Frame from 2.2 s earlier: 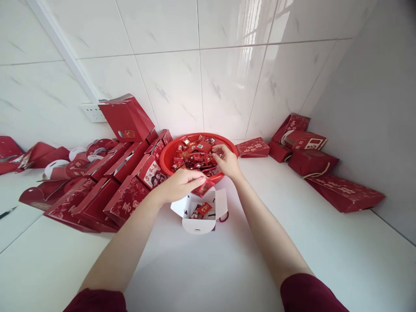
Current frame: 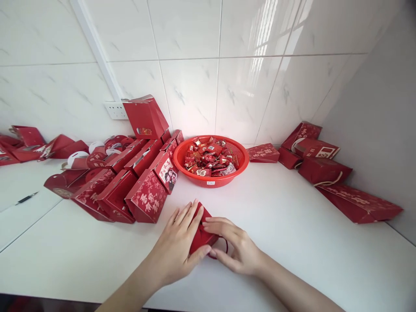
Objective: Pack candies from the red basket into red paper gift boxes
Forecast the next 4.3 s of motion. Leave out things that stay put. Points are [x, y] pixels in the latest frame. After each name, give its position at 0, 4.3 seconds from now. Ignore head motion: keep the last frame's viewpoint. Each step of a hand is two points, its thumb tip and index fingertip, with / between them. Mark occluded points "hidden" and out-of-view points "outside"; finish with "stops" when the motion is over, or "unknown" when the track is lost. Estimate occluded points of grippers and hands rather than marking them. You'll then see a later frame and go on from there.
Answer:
left hand: [205, 244]/[205, 210] [223, 235]/[233, 217]

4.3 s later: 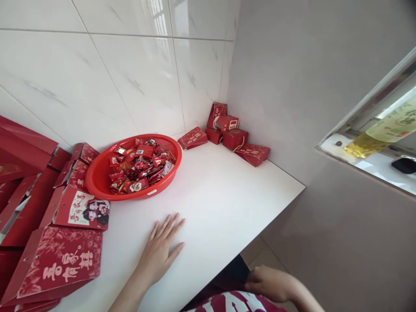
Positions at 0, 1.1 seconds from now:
red gift box with gold cord handle: [235, 139] [198, 175]
left hand: [181, 243]/[185, 221] [164, 236]/[164, 215]

